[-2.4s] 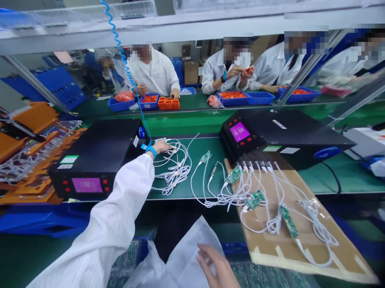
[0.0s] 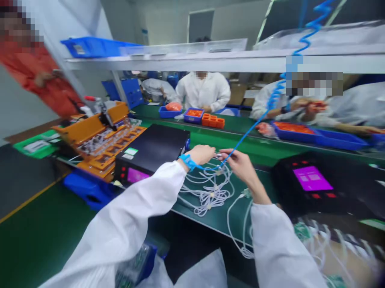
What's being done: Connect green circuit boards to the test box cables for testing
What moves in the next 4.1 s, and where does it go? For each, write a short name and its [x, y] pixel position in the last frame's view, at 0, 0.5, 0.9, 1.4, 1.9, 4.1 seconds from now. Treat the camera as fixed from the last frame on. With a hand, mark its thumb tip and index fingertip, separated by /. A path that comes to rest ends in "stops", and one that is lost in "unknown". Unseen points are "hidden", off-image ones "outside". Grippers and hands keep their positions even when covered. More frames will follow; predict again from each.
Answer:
green circuit board: [203, 146] [202, 142] [202, 138] [191, 139] hidden hidden
white test cable: [218, 170] [212, 170] [202, 175] [203, 173] [206, 175] [206, 175]
left hand: [215, 158]/[211, 157] [196, 146]/[194, 150] [202, 134]/[204, 136] [194, 125]/[196, 127] [191, 120]/[194, 119] [189, 8]/[188, 26]
right hand: [221, 153]/[218, 152] [224, 162]/[222, 163] [203, 158]/[202, 159] [194, 147]/[196, 148] [203, 148]/[202, 150] [200, 152]/[198, 147]

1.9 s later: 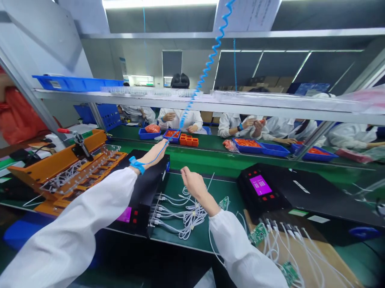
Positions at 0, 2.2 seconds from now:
left hand: [170, 147]/[172, 145] [162, 65]/[161, 74]

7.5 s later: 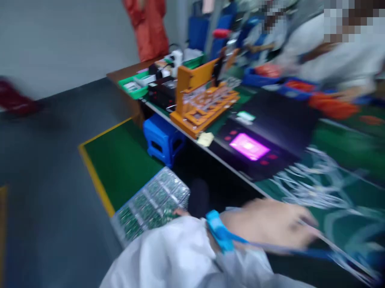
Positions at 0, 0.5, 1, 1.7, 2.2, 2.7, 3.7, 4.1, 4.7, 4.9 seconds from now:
bunch of green circuit boards: hidden [318, 250] outside outside [383, 146] outside [353, 120] [358, 121] [367, 122] [365, 124]
white test cable: hidden [319, 168] [319, 168] [319, 168] [319, 168] [319, 168] [296, 172] [297, 171] [315, 166] [315, 167]

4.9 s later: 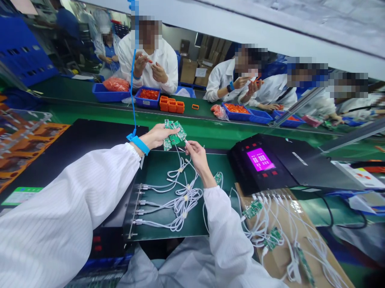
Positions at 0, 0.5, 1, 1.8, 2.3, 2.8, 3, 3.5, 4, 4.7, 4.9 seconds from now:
bunch of green circuit boards: [173, 134] [173, 134] [172, 134] [174, 133] [171, 125] [179, 130] [181, 133] [183, 134] [184, 135] [186, 138] [186, 138]
white test cable: [179, 170] [179, 170] [179, 170] [175, 175] [173, 176] [173, 168] [173, 168] [174, 168] [174, 170] [177, 168] [177, 168]
left hand: [185, 130]/[179, 129] [185, 131]/[179, 131] [186, 130]/[179, 130] [184, 131]/[179, 129] [180, 128]/[175, 125] [182, 136]/[182, 131] [182, 137]/[183, 135] [181, 137]/[182, 137] [180, 140]/[181, 140] [188, 139]/[187, 142] [187, 140]/[187, 144]
right hand: [186, 143]/[186, 143] [187, 142]/[186, 143] [187, 142]/[185, 143] [177, 153]/[175, 153] [175, 152]/[172, 148] [183, 144]/[184, 140] [185, 142]/[184, 142] [187, 143]/[184, 141] [186, 141]/[183, 142] [194, 141]/[192, 141] [195, 141]/[192, 142]

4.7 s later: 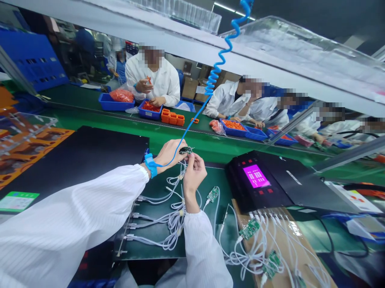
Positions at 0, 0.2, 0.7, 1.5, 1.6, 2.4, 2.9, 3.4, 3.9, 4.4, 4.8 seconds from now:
bunch of green circuit boards: [185, 150] [185, 151] [186, 153] [173, 137] [171, 140] [173, 151] [174, 160] [177, 157] [177, 153] stops
white test cable: [175, 181] [175, 181] [173, 181] [179, 173] [174, 184] stops
white test cable: [176, 218] [176, 218] [176, 218] [176, 218] [176, 218] [179, 210] [181, 209] [184, 209] [184, 207] stops
left hand: [187, 151]/[186, 154] [186, 153]/[185, 156] [184, 154]/[184, 158] [179, 142]/[177, 142] [180, 142]/[177, 142] [185, 146]/[180, 150] [181, 160]/[182, 156] [185, 159]/[180, 154] [189, 154]/[179, 151] [190, 160]/[182, 156] [187, 151]/[183, 155]
right hand: [193, 154]/[191, 154] [193, 154]/[190, 155] [191, 156]/[188, 156] [158, 168]/[157, 164] [172, 172]/[171, 167] [190, 171]/[189, 169] [189, 171]/[199, 165] [188, 169]/[192, 163] [191, 161]/[191, 162] [183, 162]/[184, 162] [187, 159]/[190, 162]

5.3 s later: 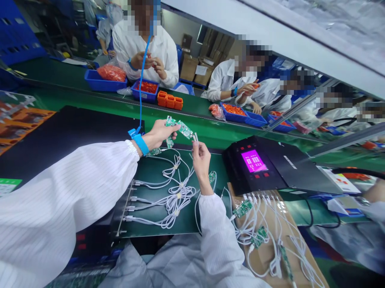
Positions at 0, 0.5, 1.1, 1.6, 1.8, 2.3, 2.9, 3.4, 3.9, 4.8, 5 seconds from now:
bunch of green circuit boards: [177, 129] [178, 126] [178, 126] [179, 126] [179, 126] [179, 126] [181, 128] [180, 129] [183, 129] [188, 135] [188, 136]
left hand: [181, 127]/[178, 129] [182, 123]/[178, 125] [182, 124]/[177, 126] [182, 124]/[177, 126] [184, 124]/[178, 125] [182, 124]/[178, 125] [187, 129]/[179, 130] [186, 130]/[178, 131] [190, 133]/[185, 134] [192, 139]/[186, 142] [192, 139]/[185, 142]

